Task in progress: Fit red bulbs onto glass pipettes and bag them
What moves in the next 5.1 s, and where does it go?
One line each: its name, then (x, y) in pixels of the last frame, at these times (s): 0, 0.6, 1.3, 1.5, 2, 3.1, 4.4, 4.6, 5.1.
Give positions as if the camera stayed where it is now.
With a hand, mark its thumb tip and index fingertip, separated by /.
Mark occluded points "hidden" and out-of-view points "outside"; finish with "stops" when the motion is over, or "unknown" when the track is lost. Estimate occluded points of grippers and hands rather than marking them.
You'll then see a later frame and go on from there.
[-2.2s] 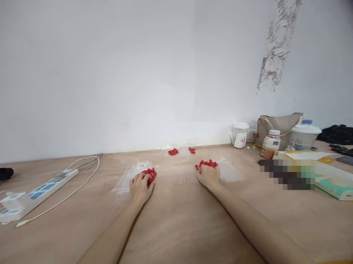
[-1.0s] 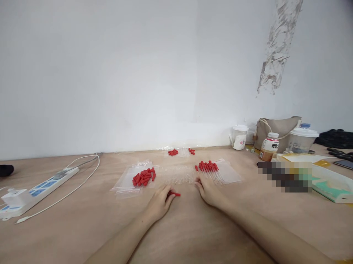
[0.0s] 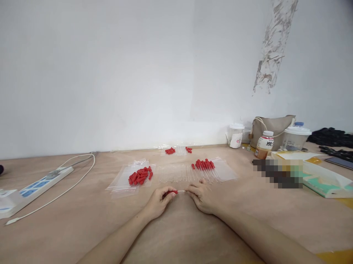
red rubber bulb: (173, 192) (172, 194) (173, 196) (173, 194) (194, 167) hidden hidden hidden hidden
glass pipette: (182, 191) (182, 193) (182, 195) (182, 194) (197, 171) hidden hidden hidden hidden
left hand: (175, 192)/(177, 195) (176, 196)/(178, 198) (177, 198)/(178, 201) (177, 197)/(179, 195) (172, 194)/(175, 191) (152, 175)/(150, 174) (174, 193)/(168, 191) (173, 190)/(171, 183) (174, 190)/(177, 192)
right hand: (190, 191)/(185, 194) (192, 194)/(187, 196) (187, 195)/(185, 199) (188, 194)/(186, 197) (198, 168)/(201, 175) (193, 170)/(195, 174) (190, 188)/(186, 191) stops

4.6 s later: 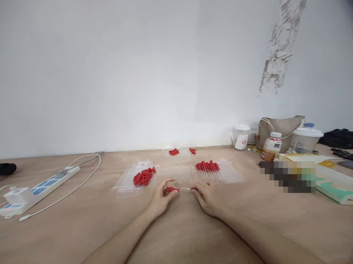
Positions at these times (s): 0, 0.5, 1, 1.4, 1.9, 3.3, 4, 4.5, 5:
red rubber bulb: (174, 190) (176, 191) (175, 195) (175, 197) (175, 199) (195, 172) (197, 167) hidden hidden
glass pipette: (186, 189) (186, 190) (186, 194) (187, 194) (186, 197) (201, 178) hidden hidden hidden
left hand: (178, 191)/(176, 184) (179, 191)/(182, 193) (181, 196)/(183, 201) (181, 198)/(181, 201) (182, 200)/(181, 202) (163, 188)/(162, 180) (153, 182)/(152, 181) (149, 181)/(149, 179) (147, 178)/(146, 179)
right hand: (195, 190)/(191, 192) (194, 191)/(190, 194) (195, 192)/(191, 196) (195, 192)/(192, 197) (192, 196)/(192, 204) (202, 179)/(205, 188) (199, 171)/(203, 177) (196, 173)/(198, 176) (197, 173)/(198, 176)

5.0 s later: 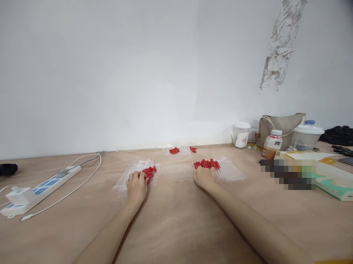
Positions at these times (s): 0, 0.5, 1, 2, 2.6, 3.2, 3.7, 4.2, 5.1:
red rubber bulb: hidden (179, 190) (180, 192) (180, 200) (179, 198) (197, 164) hidden hidden hidden
glass pipette: hidden (192, 184) (191, 189) (190, 198) (188, 198) (202, 170) hidden hidden hidden
left hand: (147, 177)/(147, 178) (180, 192)/(184, 193) (183, 194)/(184, 196) (185, 201)/(187, 204) (183, 200)/(184, 201) (153, 181)/(152, 176) (150, 180)/(148, 178) (149, 179)/(146, 176) (152, 173)/(151, 174)
right hand: (197, 172)/(198, 174) (202, 188)/(195, 188) (198, 191)/(196, 195) (198, 197)/(196, 202) (193, 197)/(192, 203) (203, 169)/(205, 176) (200, 170)/(204, 176) (195, 170)/(198, 172) (205, 183)/(205, 187)

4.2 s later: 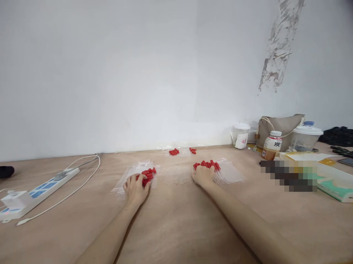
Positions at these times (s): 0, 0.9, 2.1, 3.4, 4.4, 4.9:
red rubber bulb: hidden (148, 178) (178, 192) (179, 200) (199, 166) hidden
glass pipette: hidden (202, 182) (189, 193) (187, 199) (202, 171) hidden
left hand: (148, 182)/(146, 179) (151, 175)/(151, 177) (179, 194)/(181, 196) (183, 201)/(184, 203) (148, 183)/(146, 182) (146, 182)/(146, 183)
right hand: (196, 171)/(198, 174) (205, 185)/(205, 189) (196, 194)/(194, 198) (192, 199)/(191, 203) (201, 169)/(204, 173) (190, 173)/(191, 172)

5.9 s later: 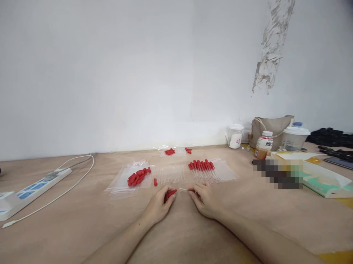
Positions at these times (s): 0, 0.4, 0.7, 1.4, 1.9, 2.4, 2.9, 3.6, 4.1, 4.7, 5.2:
red rubber bulb: (172, 193) (173, 192) (173, 193) (173, 202) (174, 197) (201, 160) (198, 162) hidden hidden hidden hidden
glass pipette: (185, 190) (183, 192) (182, 195) (182, 199) (181, 197) (205, 166) hidden hidden hidden hidden hidden
red rubber bulb: (156, 182) (156, 182) (156, 182) (156, 182) (156, 182) (156, 182) (156, 182) (154, 179) (173, 193) (174, 194) (173, 197)
glass pipette: hidden hidden hidden hidden hidden hidden hidden hidden (191, 183) (184, 192) (182, 198)
left hand: (175, 195)/(175, 195) (175, 195)/(178, 195) (176, 194)/(179, 197) (179, 202)/(178, 205) (177, 199)/(179, 200) (153, 183)/(153, 179) (154, 182)/(152, 180) (154, 181)/(156, 173) (175, 194)/(177, 196) (177, 195)/(178, 199) (176, 198)/(178, 202)
right hand: (192, 192)/(188, 195) (190, 194)/(186, 196) (189, 197)/(186, 200) (187, 198)/(186, 204) (185, 197)/(186, 203) (206, 167)/(206, 172) (198, 168)/(199, 171) (187, 174)/(186, 172) (196, 186)/(194, 189) (191, 194)/(188, 197) (189, 196)/(186, 199)

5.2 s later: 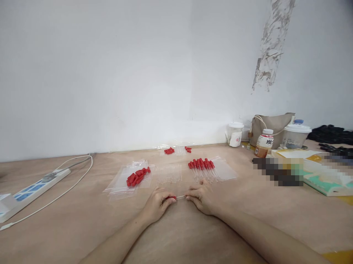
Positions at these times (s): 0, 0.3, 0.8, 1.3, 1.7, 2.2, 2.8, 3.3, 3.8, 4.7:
red rubber bulb: (172, 197) (172, 198) (172, 201) (178, 181) (190, 165) hidden hidden hidden hidden hidden
glass pipette: (181, 197) (181, 197) (180, 200) (186, 187) (194, 171) hidden hidden hidden hidden hidden
red rubber bulb: hidden hidden hidden hidden hidden hidden (134, 178) (134, 177) (173, 191) (175, 197)
glass pipette: hidden hidden hidden hidden hidden hidden hidden (181, 166) (188, 188) (184, 196)
left hand: (176, 198)/(177, 201) (175, 199)/(176, 202) (177, 202)/(177, 204) (166, 190)/(167, 181) (143, 180)/(142, 175) (141, 181)/(140, 177) (136, 176)/(138, 174) (138, 174)/(140, 169) (175, 192)/(178, 193) (178, 198)/(179, 204)
right hand: (188, 196)/(185, 199) (187, 196)/(187, 201) (184, 198)/(186, 205) (192, 188)/(192, 192) (195, 169)/(194, 170) (188, 171)/(187, 172) (180, 171)/(182, 172) (183, 169)/(184, 171) (196, 189)/(189, 188) (190, 195)/(186, 198)

